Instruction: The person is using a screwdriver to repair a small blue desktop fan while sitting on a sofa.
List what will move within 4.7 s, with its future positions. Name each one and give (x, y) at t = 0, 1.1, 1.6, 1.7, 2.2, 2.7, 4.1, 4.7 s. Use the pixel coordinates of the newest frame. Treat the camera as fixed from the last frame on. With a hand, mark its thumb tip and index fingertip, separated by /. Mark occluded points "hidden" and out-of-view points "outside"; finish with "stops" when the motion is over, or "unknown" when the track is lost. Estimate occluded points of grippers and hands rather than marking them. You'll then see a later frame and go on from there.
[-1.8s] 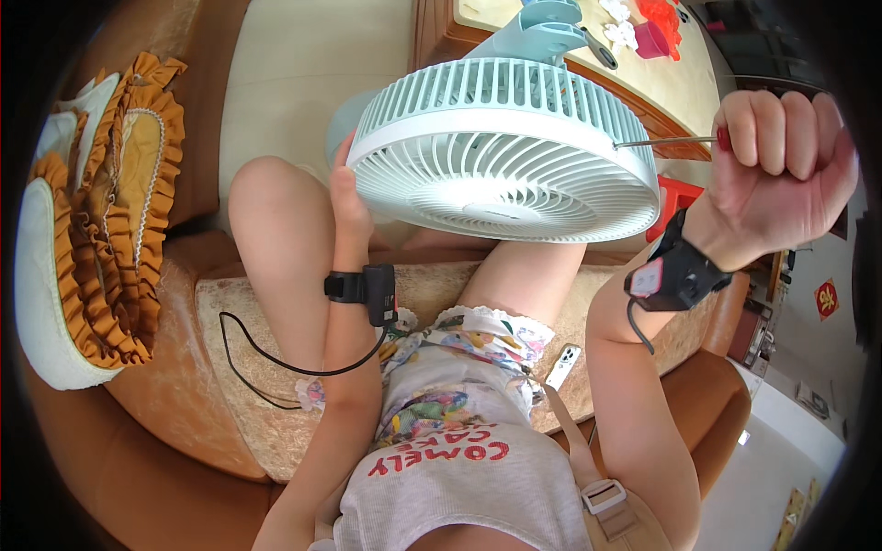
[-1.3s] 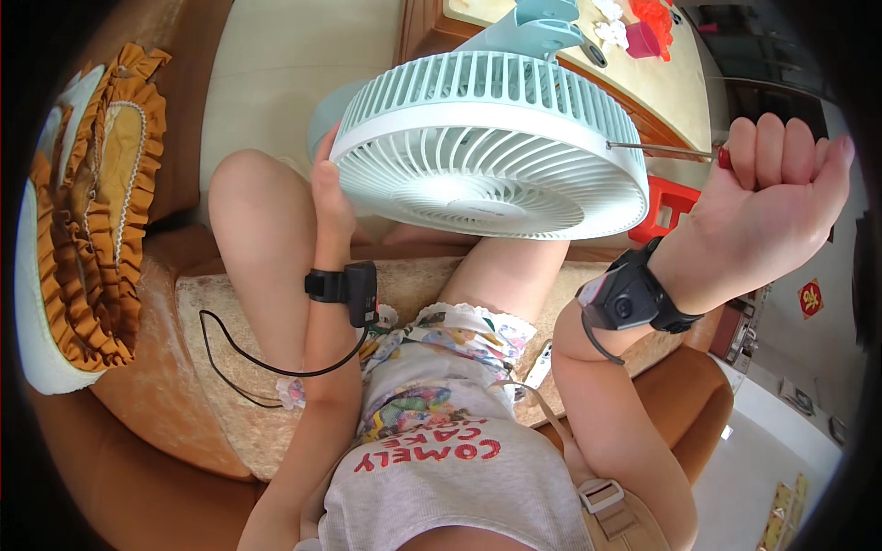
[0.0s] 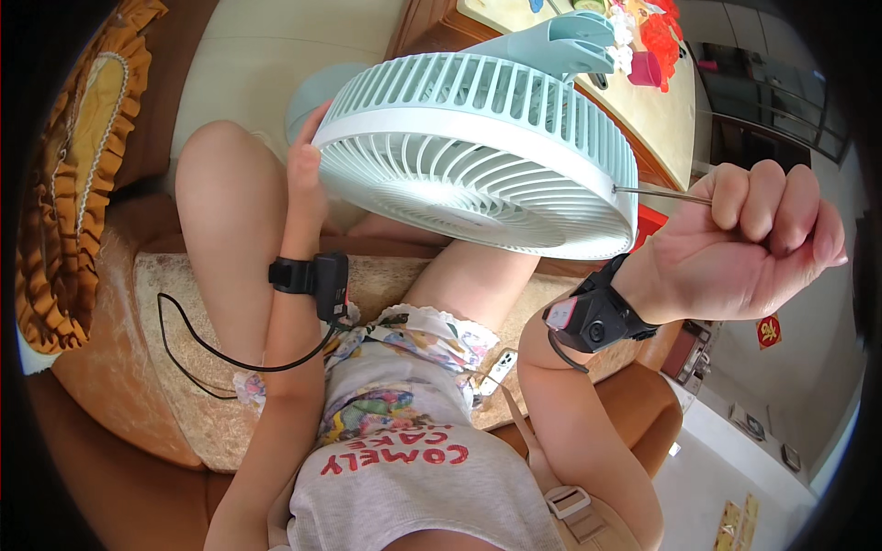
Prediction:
light blue desktop fan: (477, 152) (478, 149) (475, 149) (476, 149) (480, 154) (481, 152) (462, 137) (468, 140)
red and purple handled screwdriver: (706, 202) (721, 183) (722, 178) (725, 180) (698, 202) (706, 196) outside (696, 291)
right hand: (834, 251)/(801, 264) (827, 218)/(827, 196) (820, 222)/(808, 256) (833, 218)/(818, 259) (829, 226)/(812, 236) (820, 212)/(798, 186) outside (780, 344)/(815, 276)

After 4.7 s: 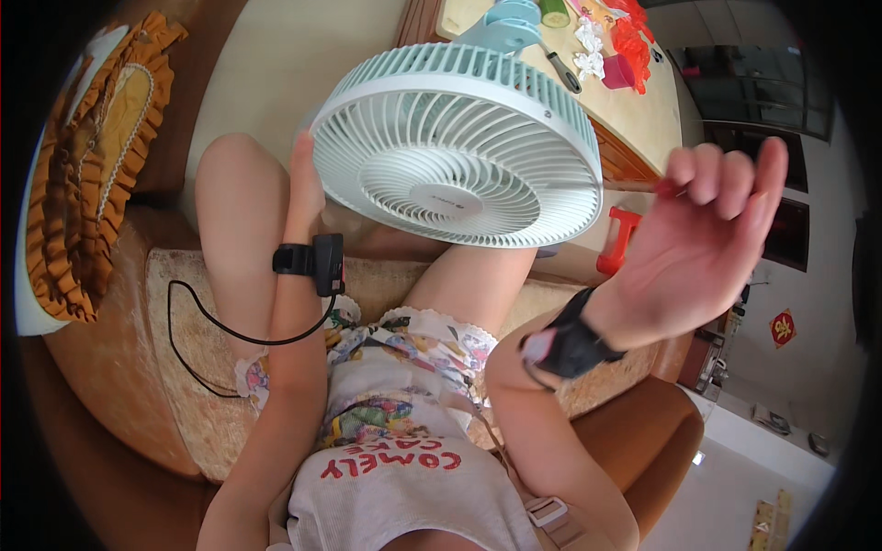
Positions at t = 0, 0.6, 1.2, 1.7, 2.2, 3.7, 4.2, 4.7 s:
red and purple handled screwdriver: (657, 187) (662, 104) (642, 83) (643, 98) (638, 109) (639, 111) (650, 93) (602, 104)
left hand: (300, 131)/(326, 121) (310, 125)/(338, 114) (311, 126)/(338, 115) (309, 130)/(336, 114) (311, 136)/(339, 115) (315, 132)/(342, 113) (312, 130)/(339, 118) (300, 135)/(324, 120)
right hand: (762, 208)/(768, 133) (781, 84)/(772, 74) (729, 30)/outside (794, 86)/(735, 113) (760, 48)/(729, 121) (728, 39)/(730, 119) (739, 60)/(719, 7) (736, 92)/(715, 120)

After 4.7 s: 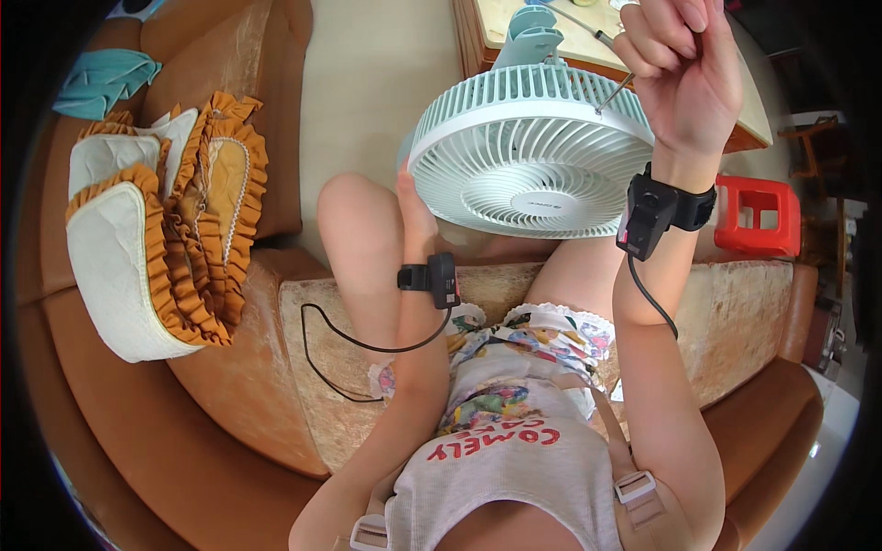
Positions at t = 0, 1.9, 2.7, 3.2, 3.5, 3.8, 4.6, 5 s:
red and purple handled screwdriver: (627, 79) (673, 75) (643, 68) (628, 88) (645, 93) (656, 73) (664, 75) (677, 87)
left hand: (399, 168)/(418, 149) (388, 176)/(414, 159) (403, 172)/(420, 154) (408, 182)/(424, 154) (406, 181)/(423, 155) (411, 172)/(430, 148) stops
right hand: (734, 16)/(727, 55) (685, 38)/(695, 42) outside/(698, 6) (724, 8)/(671, 0) (739, 20)/(693, 4) (725, 6)/outside outside/(735, 34) outside/(745, 59)

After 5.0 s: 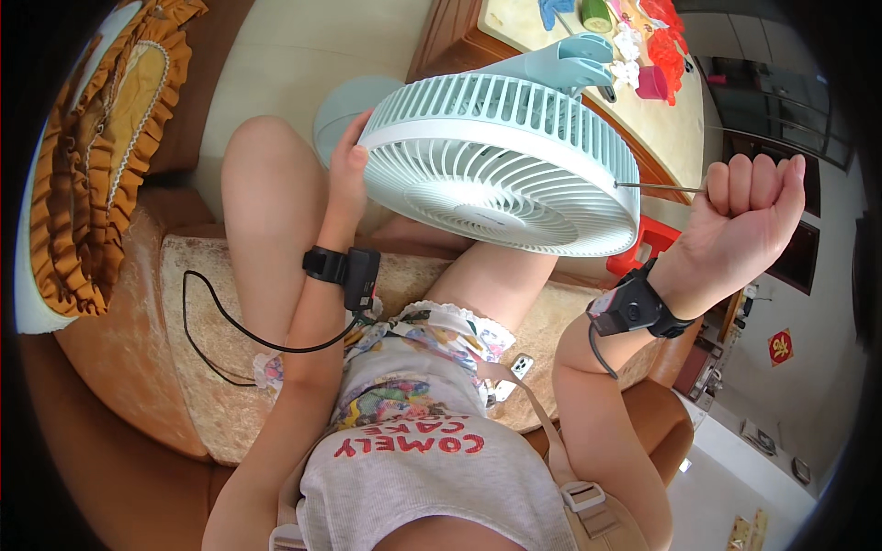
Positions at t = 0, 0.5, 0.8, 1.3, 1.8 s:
red and purple handled screwdriver: (697, 190) (703, 232) (688, 263) (707, 134) (703, 124)
left hand: (356, 145)/(377, 113) (336, 128)/(363, 112) (333, 121)/(369, 116) (336, 125)/(372, 122) (342, 124)/(378, 121)
right hand: (793, 152)/(771, 211) (752, 258)/(756, 237) (747, 275)/(742, 258) (792, 146)/(771, 158) (789, 118)/(774, 128)

